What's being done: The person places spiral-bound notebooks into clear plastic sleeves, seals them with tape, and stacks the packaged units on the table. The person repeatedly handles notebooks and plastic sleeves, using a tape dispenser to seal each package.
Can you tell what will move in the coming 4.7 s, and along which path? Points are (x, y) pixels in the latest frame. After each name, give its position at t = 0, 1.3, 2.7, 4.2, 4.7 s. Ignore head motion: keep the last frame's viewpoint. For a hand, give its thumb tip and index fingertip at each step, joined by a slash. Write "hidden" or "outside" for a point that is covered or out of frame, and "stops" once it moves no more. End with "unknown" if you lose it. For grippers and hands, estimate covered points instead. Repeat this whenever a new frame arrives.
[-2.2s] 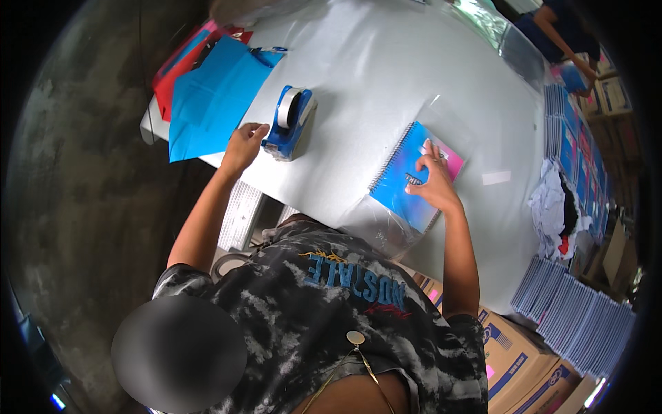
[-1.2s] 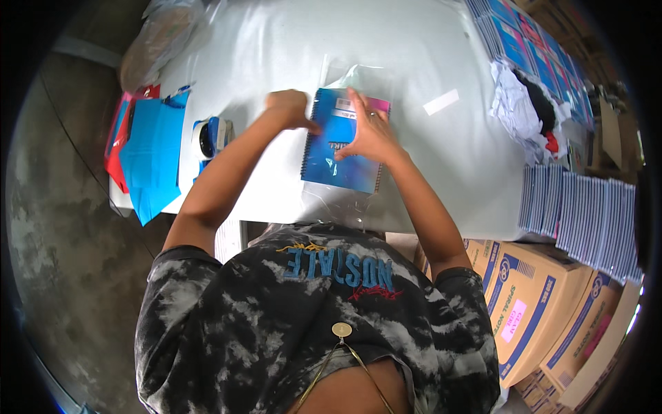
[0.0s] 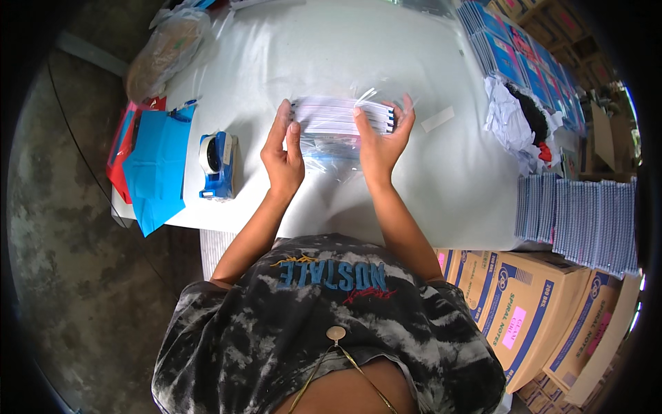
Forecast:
bundle of spiral notebooks in clear plastic wrap: (341, 126) (340, 124) (333, 124) (326, 126) (334, 124)
left hand: (304, 126)/(292, 105) (293, 159)/(309, 139) (332, 154)/(328, 175) (196, 97)/(210, 79) (326, 140)/(324, 124)
right hand: (356, 112)/(405, 97) (349, 134)/(347, 135) (343, 141)/(334, 106) (308, 169)/(304, 145) (365, 119)/(383, 94)

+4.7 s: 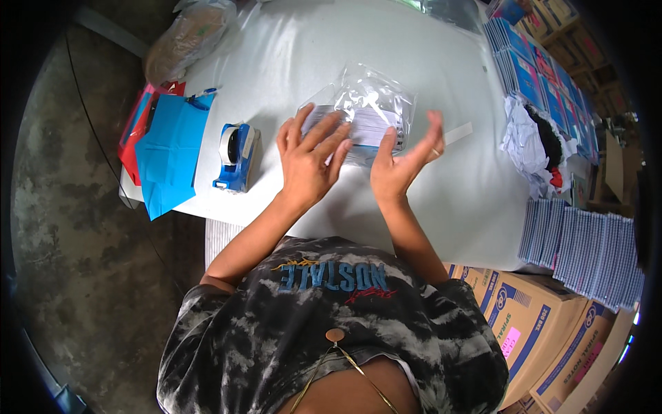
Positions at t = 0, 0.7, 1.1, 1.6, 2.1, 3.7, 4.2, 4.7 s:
bundle of spiral notebooks in clear plastic wrap: (355, 129) (343, 135) (345, 130) (340, 130) (349, 128) hidden hidden hidden
stack of blue, red and pink paper sheets: (165, 147) (165, 147) (165, 147) (165, 147) (165, 147) (165, 147) (165, 147) (199, 153)
left hand: (345, 145)/(345, 128) (343, 82)/(344, 62) (332, 184)/(346, 182) (218, 176)/(228, 173) (308, 145)/(319, 156) (591, 212)/(618, 216) (150, 147)/(131, 137) (149, 141)/(146, 152)
right hand: (387, 128)/(407, 105) (345, 152)/(336, 133) (357, 144)/(356, 143) (357, 140)/(358, 147) (358, 140)/(360, 149) unknown

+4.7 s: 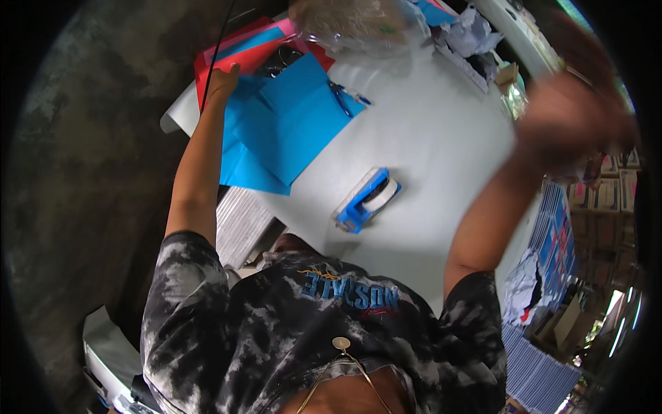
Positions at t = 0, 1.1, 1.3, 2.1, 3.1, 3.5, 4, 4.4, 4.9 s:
clear plastic sheet: hidden (479, 161) (500, 199) (437, 234) (430, 183) stops
stack of blue, red and pink paper sheets: (277, 109) (272, 118) (272, 118) (272, 118) (235, 96) (236, 100) (225, 70) (226, 72) (219, 65)
blue-handled pliers: (346, 97) (346, 97) (346, 97) (346, 97) (346, 97) (346, 97) (337, 66) (367, 70) (367, 70)
left hand: (239, 62)/(221, 70) (467, 143)/(460, 137) (480, 189)/(481, 185) (438, 203)/(428, 183) (210, 114)/(179, 112) (217, 115)/(190, 112) (179, 72)/(175, 65) (189, 67)/(166, 68) (194, 70)/(194, 68)

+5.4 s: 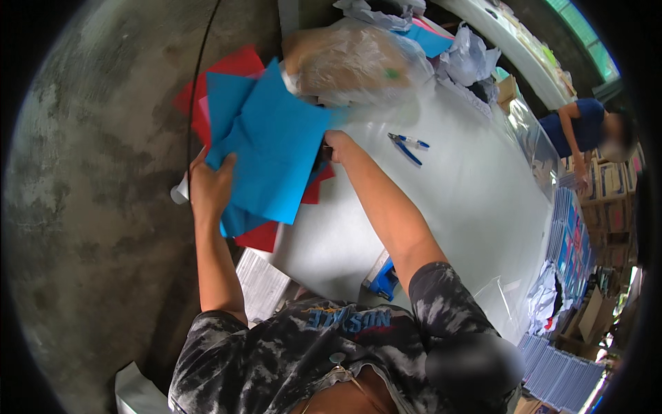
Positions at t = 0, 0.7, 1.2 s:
stack of blue, red and pink paper sheets: (264, 145) (385, 136) (499, 283)
black smartphone: (324, 154) (373, 174) (423, 197)
left hand: (232, 154)/(227, 149) (302, 179)/(269, 101) (471, 272)/(468, 256)
right hand: (312, 129)/(311, 135) (529, 187)/(481, 144) (502, 319)/(503, 305)

